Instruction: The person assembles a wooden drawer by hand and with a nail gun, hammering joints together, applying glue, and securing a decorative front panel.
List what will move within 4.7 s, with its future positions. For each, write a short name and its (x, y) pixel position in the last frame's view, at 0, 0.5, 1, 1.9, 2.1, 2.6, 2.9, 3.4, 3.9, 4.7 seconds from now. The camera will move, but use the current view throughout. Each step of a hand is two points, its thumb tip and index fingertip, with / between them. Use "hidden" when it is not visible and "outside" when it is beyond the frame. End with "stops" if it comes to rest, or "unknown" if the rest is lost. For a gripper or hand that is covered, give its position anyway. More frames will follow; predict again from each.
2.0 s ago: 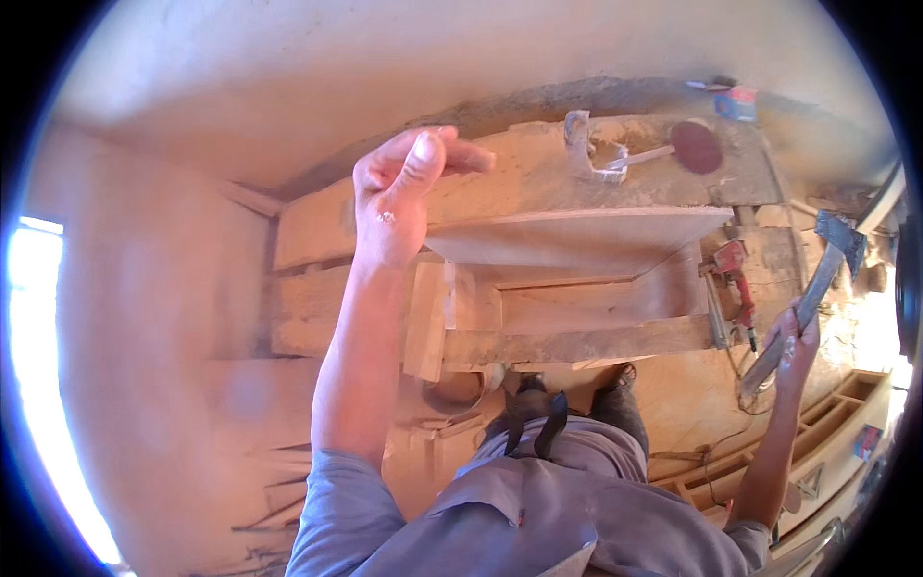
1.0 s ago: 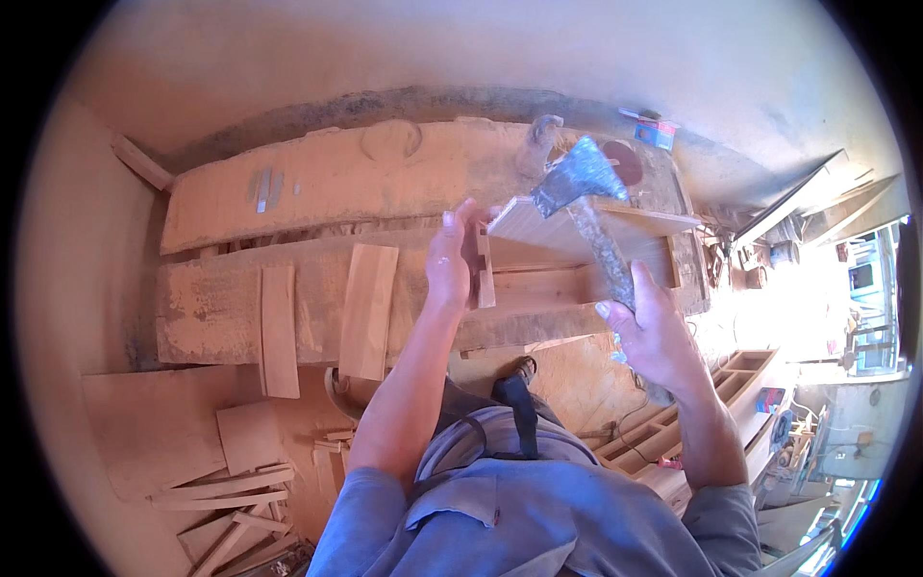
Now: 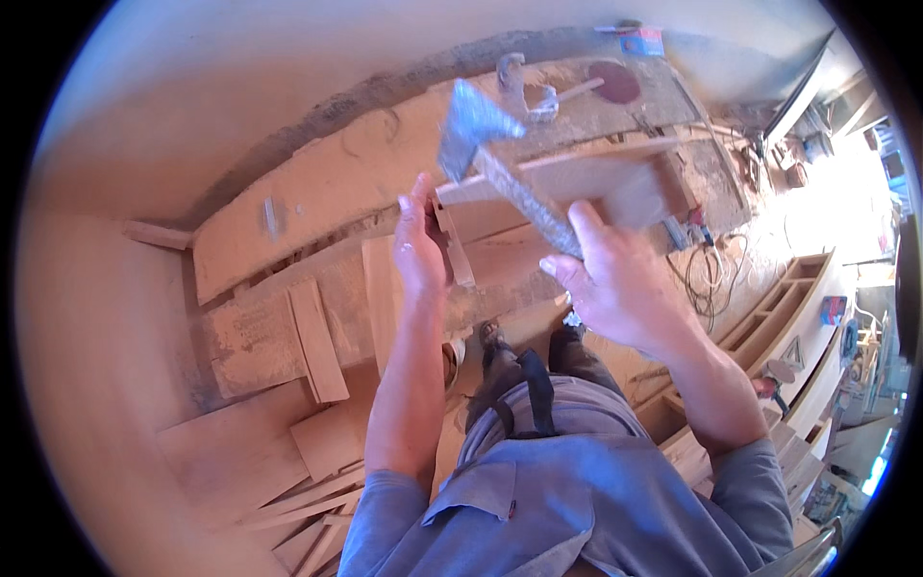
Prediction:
hatchet with wooden handle: (522, 196) (525, 174) (520, 204) (555, 190) (576, 163) (609, 177) (621, 171) (712, 223) (680, 221) (729, 200)
wooden drawer assembly: (555, 209) (564, 207) (562, 210) (550, 213) (551, 210) (547, 209) (548, 209) (559, 204) (557, 221) (572, 218)
left hand: (400, 197)/(425, 177) (401, 198)/(423, 176) (430, 187)/(425, 172) (431, 183)/(417, 167) (424, 187)/(420, 172) (426, 190)/(420, 175) (425, 190)/(421, 178) (448, 183)/(428, 179) (406, 230)/(405, 223) (425, 316)/(418, 315)
right hand: (554, 263)/(579, 233) (558, 256)/(583, 231) (559, 260)/(578, 245) (577, 243)/(596, 229) (594, 227)/(619, 215) (626, 231)/(643, 217) (638, 225)/(654, 207) (701, 227)/(706, 230) (670, 232)/(671, 229) (725, 221)/(720, 225)

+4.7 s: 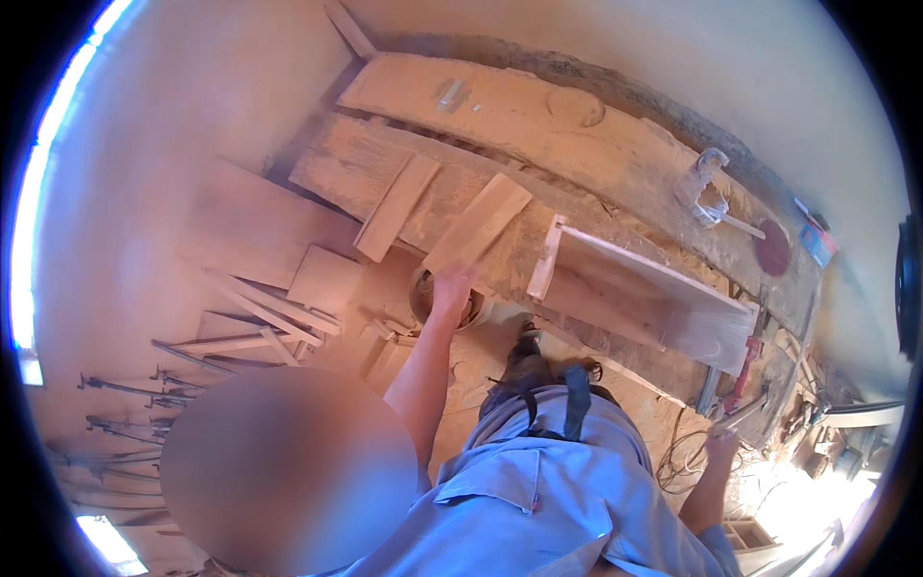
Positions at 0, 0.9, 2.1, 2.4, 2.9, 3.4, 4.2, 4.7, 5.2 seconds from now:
grooved wooden drawer panel: (477, 226) (450, 288) (624, 318) (718, 298) (721, 300) (705, 292) (701, 301) (701, 306) (693, 301)
flat wooden glue stick: (740, 225) (740, 225) (711, 243) (753, 219) (778, 240) (778, 275) (759, 264) (752, 244) (749, 247)
left hand: (475, 267)/(469, 263) (441, 263)/(429, 251) (580, 401)/(537, 300) (644, 366)/(610, 262) (655, 375)/(643, 284) (638, 366)/(623, 261) (634, 369)/(627, 269) (632, 376)/(633, 280) (632, 378)/(628, 285)
right hand: (726, 424)/(719, 424) (744, 334)/(752, 321) (710, 261)/(708, 270) (755, 250)/(734, 241) (774, 258)/(764, 230) (774, 281)/(772, 262) (756, 279)/(755, 255) (750, 267)/(749, 241) (746, 269)/(745, 247)

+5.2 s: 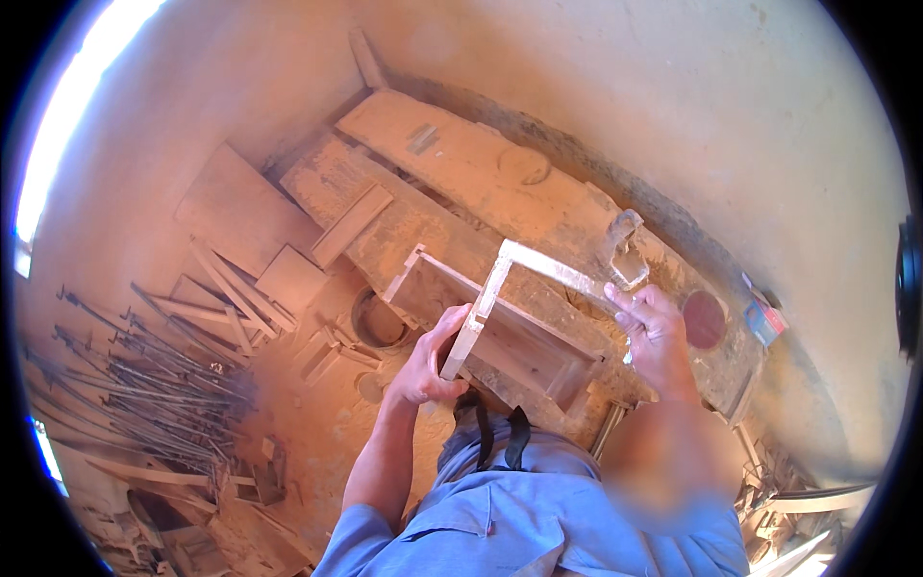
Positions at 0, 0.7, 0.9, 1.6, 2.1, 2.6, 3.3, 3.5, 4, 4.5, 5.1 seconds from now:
grooved wooden drawer panel: (477, 313) (451, 315) (400, 318) (379, 310) (454, 252) (488, 219) (480, 227) (487, 225) (488, 225) (481, 224) (449, 261)
flat wooden glue stick: (562, 274) (592, 288) (663, 284) (649, 287) (641, 311) (635, 278) (618, 271) (622, 271) (616, 273) (551, 292) (647, 286)
left hand: (462, 392)/(479, 310) (449, 382)/(457, 326) (402, 366)/(411, 301) (313, 280)/(347, 257) (376, 212)/(400, 204) (407, 195)/(420, 200) (405, 200)/(422, 210) (404, 203)/(431, 211) (408, 204)/(434, 212) (406, 205)/(435, 208) (366, 222)/(418, 191)
right hand: (621, 317)/(610, 289) (644, 341)/(636, 311) (686, 314)/(678, 297) (661, 297)/(654, 301) (659, 345)/(651, 339) (661, 347)/(671, 321) (640, 339)/(648, 313) (636, 337)/(647, 310) (625, 342)/(637, 315) (585, 370)/(592, 338) (671, 305)/(667, 298)

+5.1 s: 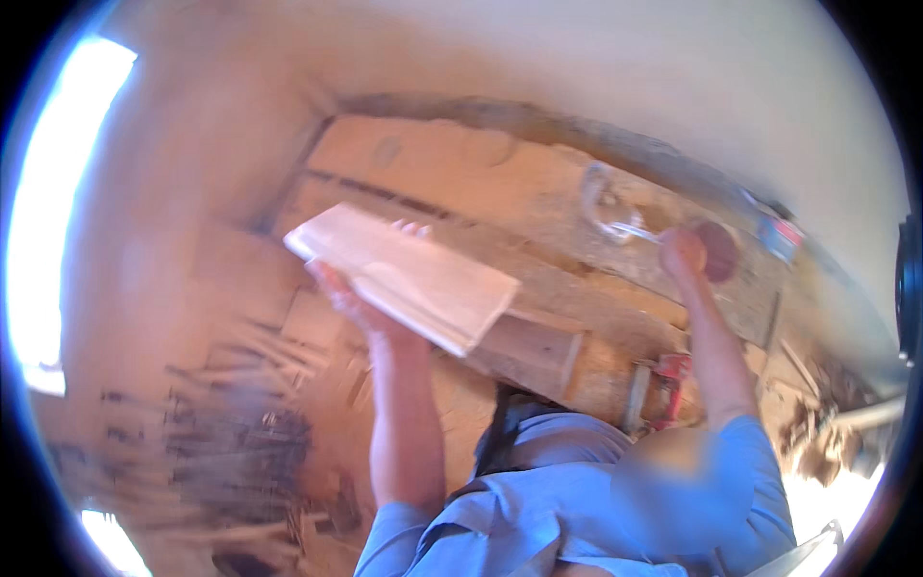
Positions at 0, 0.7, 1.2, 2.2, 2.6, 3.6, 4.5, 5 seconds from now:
wooden drawer assembly: (505, 351) (505, 351) (505, 351) (505, 351) (563, 351) (561, 345) (488, 332) (454, 324)
grooved wooden drawer panel: (404, 277) (405, 277) (431, 315) (475, 307) (478, 307) (480, 318) (481, 320) (474, 313)
left hand: (313, 268)/(359, 220) (311, 225)/(361, 202) (358, 289)/(401, 268) (437, 337)/(479, 291) (431, 338)/(478, 299) (438, 347)/(481, 309) (456, 355)/(500, 316) (520, 354)/(540, 303)
right hand: (670, 247)/(664, 241) (603, 395)/(608, 358) (455, 372)/(472, 340) (538, 406)/(537, 395) (550, 397)/(581, 362) (542, 400)/(580, 361) (539, 391)/(582, 361) (449, 275)/(464, 247)

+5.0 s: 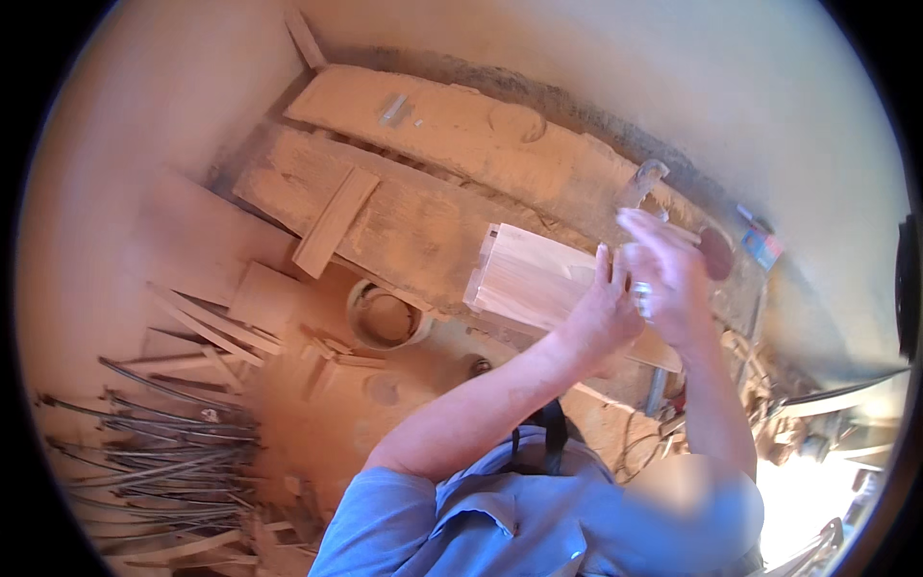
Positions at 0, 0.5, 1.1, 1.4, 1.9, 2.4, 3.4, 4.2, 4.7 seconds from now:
wooden drawer assembly: (570, 303) (539, 287) (547, 291) (548, 291) (556, 289) (585, 310) (589, 317) stops
grooved wooden drawer panel: (565, 293) (567, 282) (554, 288) (553, 287) (558, 289) (583, 302) (590, 308) stops
red pneumatic nail gun: hidden hidden hidden hidden hidden hidden (682, 365) (713, 352) (714, 346)
left hand: (617, 336)/(647, 285) (661, 305)/(667, 279) (497, 304)/(474, 253) (499, 314)/(486, 255) (496, 309)/(490, 258) (490, 307)/(484, 252) (654, 281)/(624, 292) (647, 288)/(623, 294) (644, 282)/(621, 292)
right hand: (633, 246)/(629, 219) (528, 311)/(541, 222) (541, 324)/(533, 232) (541, 324)/(529, 234) (542, 321)/(526, 237) (537, 319)/(529, 239) (674, 392)/(682, 378) (691, 367)/(693, 359) (693, 368)/(693, 362)

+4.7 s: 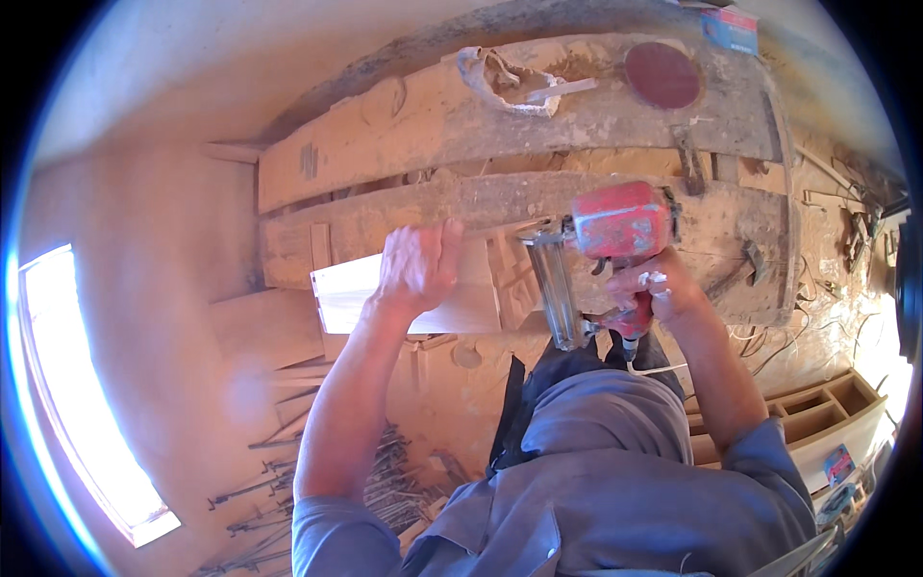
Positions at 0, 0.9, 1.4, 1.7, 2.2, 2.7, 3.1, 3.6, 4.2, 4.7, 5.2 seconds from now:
wooden drawer assembly: (447, 283) (445, 289) (445, 283) (435, 287) (434, 287) (432, 286) stops
red pneumatic nail gun: (611, 250) (606, 252) (629, 260) (637, 267) (624, 260) (616, 262) (620, 260) (610, 274) (619, 281) (617, 286) (625, 288)
left hand: (456, 226)/(446, 247) (456, 223)/(443, 251) (444, 223)/(441, 224) (448, 337)/(446, 325) (503, 312)/(508, 312) unknown
right hand: (613, 282)/(617, 271) (611, 292)/(592, 260) (630, 297)/(618, 264) (639, 300)/(628, 269) (627, 295)/(613, 261) (620, 296)/(600, 255) (618, 299)/(606, 269) (616, 310)/(597, 281) (618, 315)/(606, 292) (621, 321)/(603, 290) (623, 321)/(611, 294)

